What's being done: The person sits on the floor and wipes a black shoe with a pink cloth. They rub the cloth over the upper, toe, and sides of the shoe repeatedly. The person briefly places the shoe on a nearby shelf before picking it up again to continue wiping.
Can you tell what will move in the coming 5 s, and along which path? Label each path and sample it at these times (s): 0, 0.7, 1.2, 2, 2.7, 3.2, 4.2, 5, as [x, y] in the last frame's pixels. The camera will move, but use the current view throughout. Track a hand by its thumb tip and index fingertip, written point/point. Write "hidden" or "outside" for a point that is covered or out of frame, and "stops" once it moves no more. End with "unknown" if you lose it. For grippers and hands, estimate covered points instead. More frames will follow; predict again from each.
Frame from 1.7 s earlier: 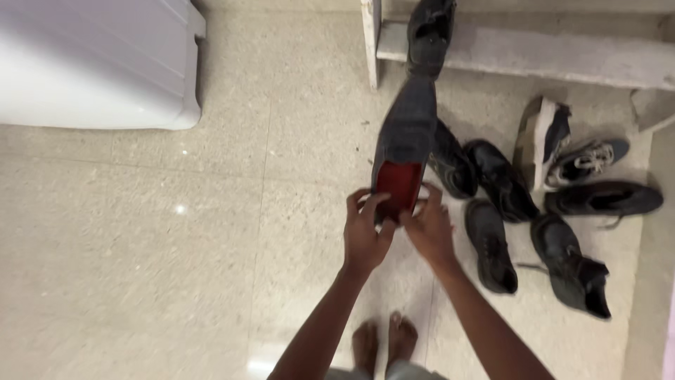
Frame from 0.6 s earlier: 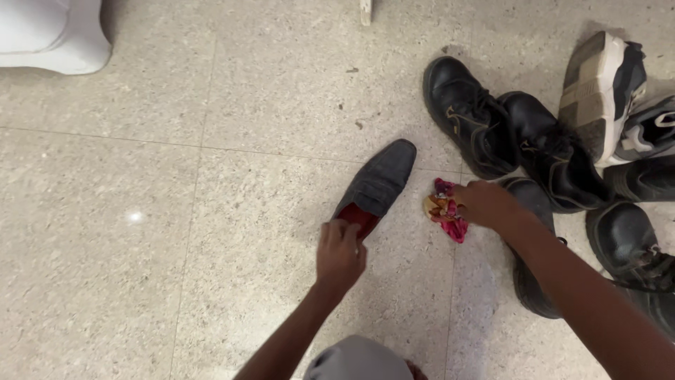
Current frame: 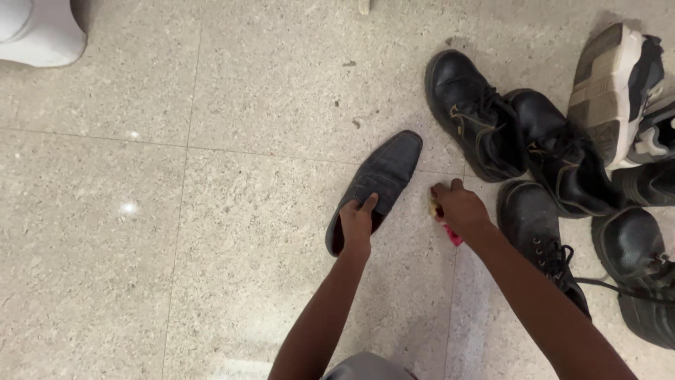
black loafer with red lining: [374, 190] [379, 211] [373, 218] [378, 213] [385, 207] stops
pink patterned cloth: [445, 216] [411, 185] [420, 190] [423, 186] [395, 203] [391, 204] [421, 182] [422, 179]
left hand: [376, 195]/[370, 213] [376, 202]/[374, 216] [366, 211]/[376, 210] [363, 195]/[380, 201] [365, 190]/[386, 192] [365, 187]/[391, 191] [365, 190]/[387, 191] [402, 217]/[399, 199]
right hand: [441, 214]/[438, 192] [400, 204]/[400, 183] [422, 210]/[410, 192] [419, 202]/[408, 181] [389, 218]/[381, 195] [395, 219]/[381, 202] [431, 203]/[415, 183] [419, 192]/[407, 175]

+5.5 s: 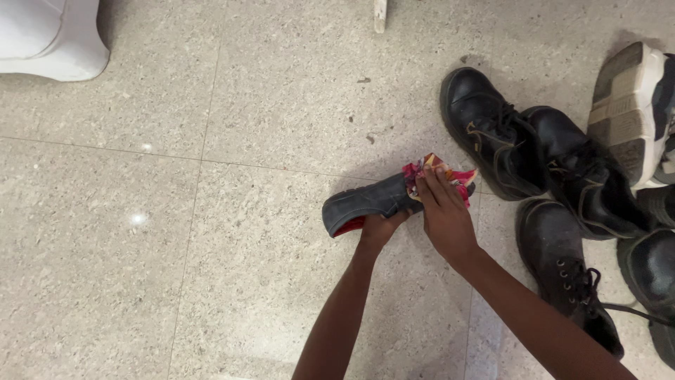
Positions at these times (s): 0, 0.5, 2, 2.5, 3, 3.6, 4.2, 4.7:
black loafer with red lining: [393, 199] [389, 203] [391, 182] [391, 181] [399, 192] [397, 187] [395, 192] [393, 183]
pink patterned cloth: [437, 178] [409, 178] [435, 182] [436, 182] [441, 173] [427, 169] [427, 169] [413, 180]
left hand: [409, 212]/[403, 189] [406, 210]/[396, 185] [399, 205]/[378, 180] [396, 210]/[384, 196] [396, 221]/[392, 208] [400, 212]/[381, 190] [402, 207]/[387, 207] [380, 202]/[379, 192]
right hand: [431, 202]/[421, 177] [402, 197]/[392, 180] [444, 199]/[430, 176] [445, 201]/[430, 178] [443, 191]/[430, 170] [438, 183]/[423, 162] [433, 189]/[418, 168] [412, 203]/[400, 178]

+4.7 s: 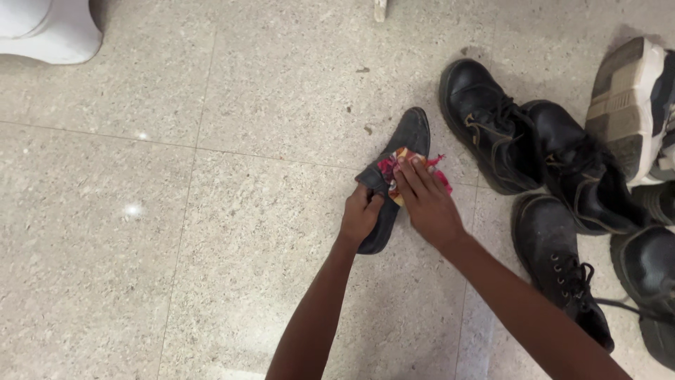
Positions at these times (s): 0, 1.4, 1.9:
pink patterned cloth: [411, 174] [396, 177] [397, 186]
left hand: [378, 196]/[377, 186] [373, 188]/[379, 182] [371, 184]/[382, 176]
right hand: [410, 197]/[398, 172] [403, 201]/[392, 179] [399, 215]/[389, 193]

